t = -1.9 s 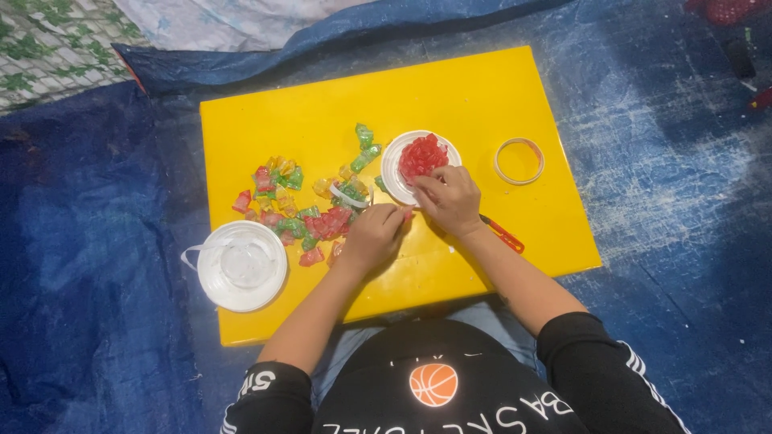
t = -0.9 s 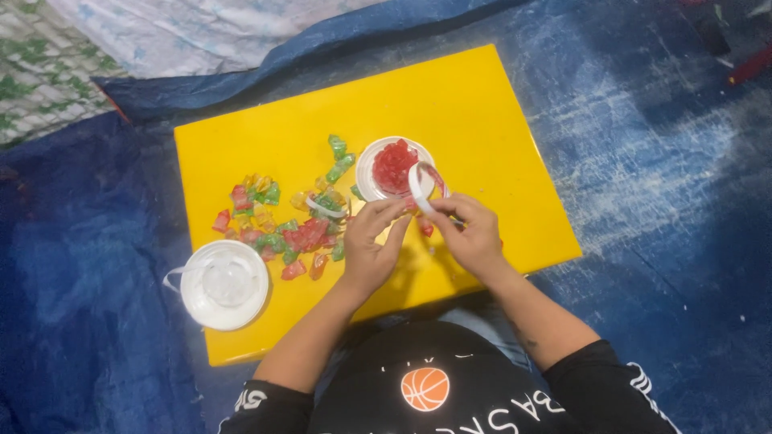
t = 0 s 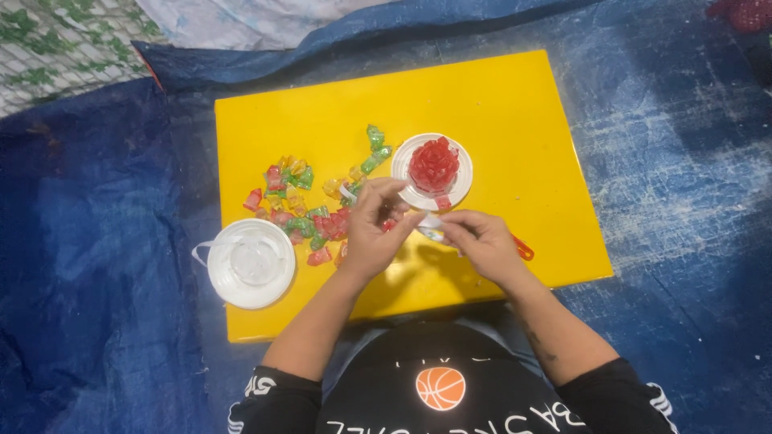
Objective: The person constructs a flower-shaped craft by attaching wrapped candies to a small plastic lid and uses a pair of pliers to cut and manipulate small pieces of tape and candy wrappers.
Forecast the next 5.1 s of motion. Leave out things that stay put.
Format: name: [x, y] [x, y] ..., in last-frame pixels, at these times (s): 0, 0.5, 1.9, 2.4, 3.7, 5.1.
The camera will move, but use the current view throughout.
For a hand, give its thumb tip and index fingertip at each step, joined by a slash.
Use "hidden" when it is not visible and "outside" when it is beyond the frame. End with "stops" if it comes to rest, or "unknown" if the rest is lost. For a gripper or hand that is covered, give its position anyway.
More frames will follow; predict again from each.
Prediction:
red candy flower on a white plastic lid: [433, 169] [441, 166] [407, 128] [408, 146] stops
thin roll of white tape: [439, 229] [537, 207] [478, 201] [480, 151] [437, 177] hidden
green wrapped candy: hidden hidden [458, 151] [457, 156] [553, 224] [553, 224]
left hand: [421, 213]/[408, 183] [441, 200]/[464, 158] [410, 125]/[387, 109] [405, 133]/[391, 124] [403, 163]/[379, 138] [392, 160]/[387, 142]
right hand: [445, 225]/[437, 217] [567, 199]/[566, 193] [498, 184]/[497, 179] [453, 165]/[482, 148] [435, 174]/[426, 172] [429, 166]/[433, 164]

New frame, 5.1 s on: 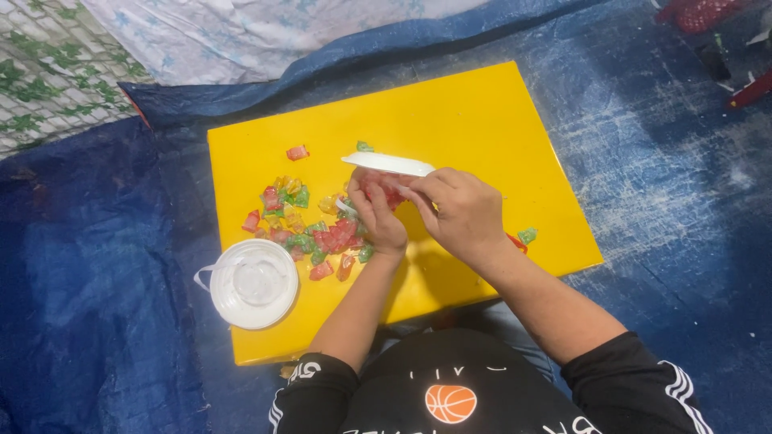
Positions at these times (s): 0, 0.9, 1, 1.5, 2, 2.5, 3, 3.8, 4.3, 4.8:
thin roll of white tape: hidden hidden hidden [435, 196] [439, 188] [440, 185] hidden hidden hidden [445, 220]
left hand: [374, 188]/[369, 172] [394, 177]/[372, 169] [395, 176]/[371, 168] [385, 169]/[362, 161] [381, 164]/[363, 160] [377, 162]/[370, 161] stops
right hand: [410, 191]/[413, 190] [418, 191]/[422, 188] [419, 188]/[423, 186] [430, 201]/[421, 187] [447, 201]/[418, 184] [442, 202]/[417, 182] [424, 210]/[412, 181] [442, 217]/[424, 179] [442, 218]/[421, 185] [440, 207]/[420, 184]

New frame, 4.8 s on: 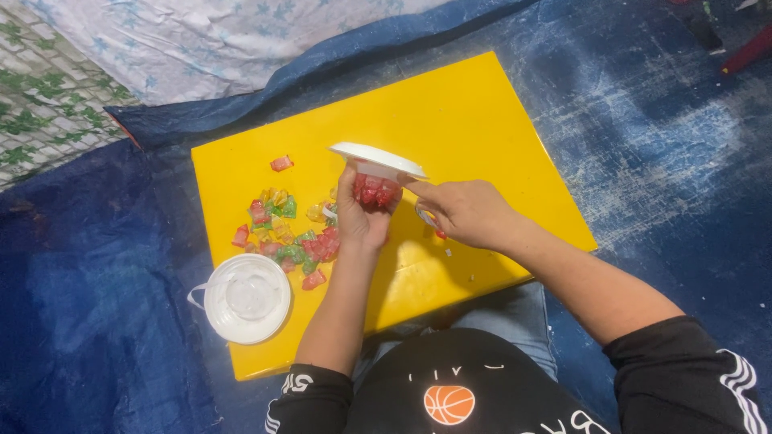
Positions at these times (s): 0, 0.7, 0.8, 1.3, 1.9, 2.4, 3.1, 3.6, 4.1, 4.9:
red candy flower on a white plastic lid: [379, 176] [400, 151] [406, 156] [417, 188] [409, 194] [412, 199] [398, 175] [394, 171] [393, 171] [389, 177]
thin roll of white tape: [429, 216] [449, 205] [452, 206] [459, 218] [453, 224] [451, 228] [436, 216] hidden hidden hidden
left hand: [352, 164]/[362, 164] [363, 161]/[380, 164] [385, 169]/[377, 165] [422, 222]/[401, 195] [425, 230]/[392, 169] [417, 222]/[420, 186] [416, 194]/[396, 158] [412, 187]/[387, 154] [412, 187]/[385, 157] [403, 181]/[388, 166]
right hand: [422, 203]/[401, 181] [433, 180]/[416, 150] [435, 178]/[421, 150] [435, 189]/[425, 175] [428, 200]/[416, 185] [426, 204]/[415, 190] [430, 190]/[416, 177] [426, 205]/[412, 181] [424, 198]/[416, 190] [413, 200]/[406, 194]

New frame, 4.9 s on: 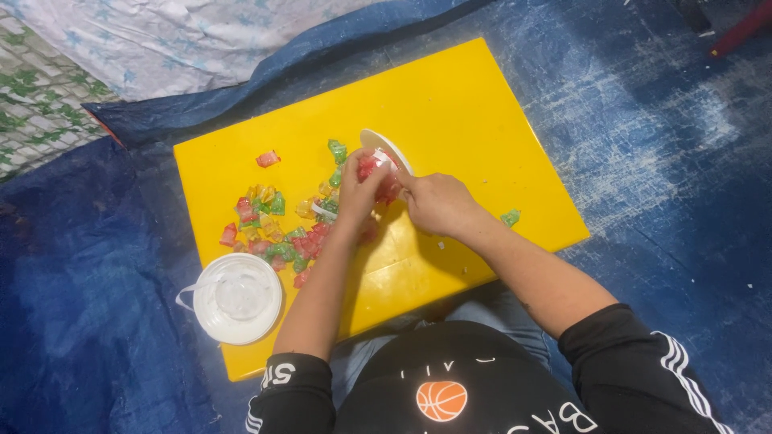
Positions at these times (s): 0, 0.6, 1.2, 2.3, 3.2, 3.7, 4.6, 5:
red candy flower on a white plastic lid: [381, 166] [362, 169] [364, 169] [374, 163] stops
left hand: [396, 169]/[380, 155] [354, 153]/[345, 152] [348, 145]/[349, 153] [370, 152]/[362, 154] [360, 146]/[358, 151] [361, 147]/[369, 157] [358, 147]/[365, 159] [350, 147]/[370, 162]
right hand: [406, 189]/[400, 183] [397, 197]/[386, 178] [401, 191]/[385, 182] [400, 185]/[388, 170] [412, 181]/[397, 170] [416, 179]/[402, 174] [422, 187]/[398, 173] [407, 182]/[392, 170]

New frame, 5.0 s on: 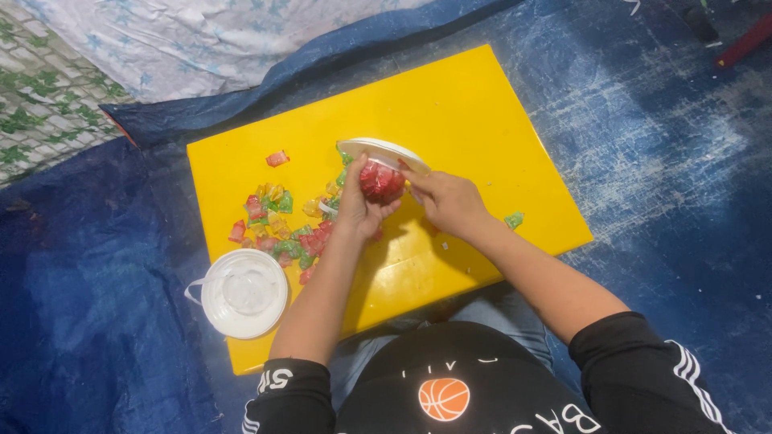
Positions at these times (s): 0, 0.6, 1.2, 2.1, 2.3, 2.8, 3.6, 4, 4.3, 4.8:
red candy flower on a white plastic lid: [382, 172] [405, 172] [403, 193] [400, 190] stops
thin roll of white tape: hidden [447, 203] [439, 227] [443, 228] [439, 231] [431, 235] [426, 234] [425, 235] [425, 235] [415, 243]
left hand: [361, 152]/[379, 167] [395, 176]/[395, 199] [408, 215]/[420, 173] [413, 204]/[431, 194] [410, 209]/[422, 199] [406, 204]/[411, 189] [407, 192]/[408, 182] [410, 193]/[408, 187] [410, 194]/[409, 187] [409, 199]/[410, 194]
right hand: [416, 187]/[401, 175] [430, 171]/[418, 160] [426, 196]/[416, 188] [436, 200]/[422, 192] [434, 205]/[421, 196] [428, 207]/[417, 194] [420, 202]/[411, 190] [422, 203]/[412, 193] [420, 204]/[410, 194] [410, 221]/[409, 210]

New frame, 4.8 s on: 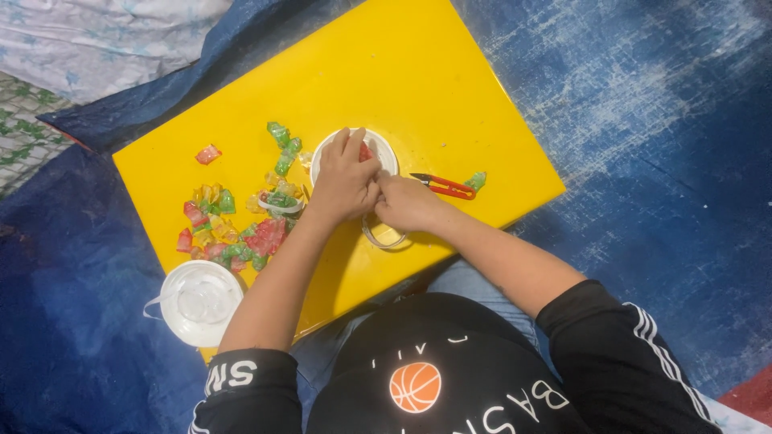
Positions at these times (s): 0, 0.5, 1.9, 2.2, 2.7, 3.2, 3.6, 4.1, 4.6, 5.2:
red candy flower on a white plastic lid: [357, 166] [352, 173] [339, 191] [339, 191] [339, 191] [339, 191] [352, 193] [362, 170] [299, 193] [312, 191]
thin roll of white tape: [387, 224] [397, 225] [376, 253] [376, 257] [377, 258] [372, 269] [377, 289] stops
red-handled snips: [444, 186] [431, 190] [361, 210] [364, 208] [372, 205] [387, 223] [422, 199] [437, 194] stops
left hand: [373, 177]/[375, 170] [383, 189]/[382, 164] [372, 232]/[369, 213] [375, 231]/[373, 213] [380, 233]/[379, 217] [379, 237]/[382, 233] [346, 220]/[372, 187] [370, 199]/[374, 156] [334, 210]/[263, 175] [345, 208]/[326, 187]
right hand: [375, 205]/[376, 188] [433, 202]/[443, 180] [386, 197]/[385, 188] [390, 195]/[389, 185] [400, 189]/[405, 180] [416, 210]/[403, 212] [450, 192]/[431, 184] [420, 176]/[435, 123] [346, 201]/[326, 150] [366, 195]/[334, 160]

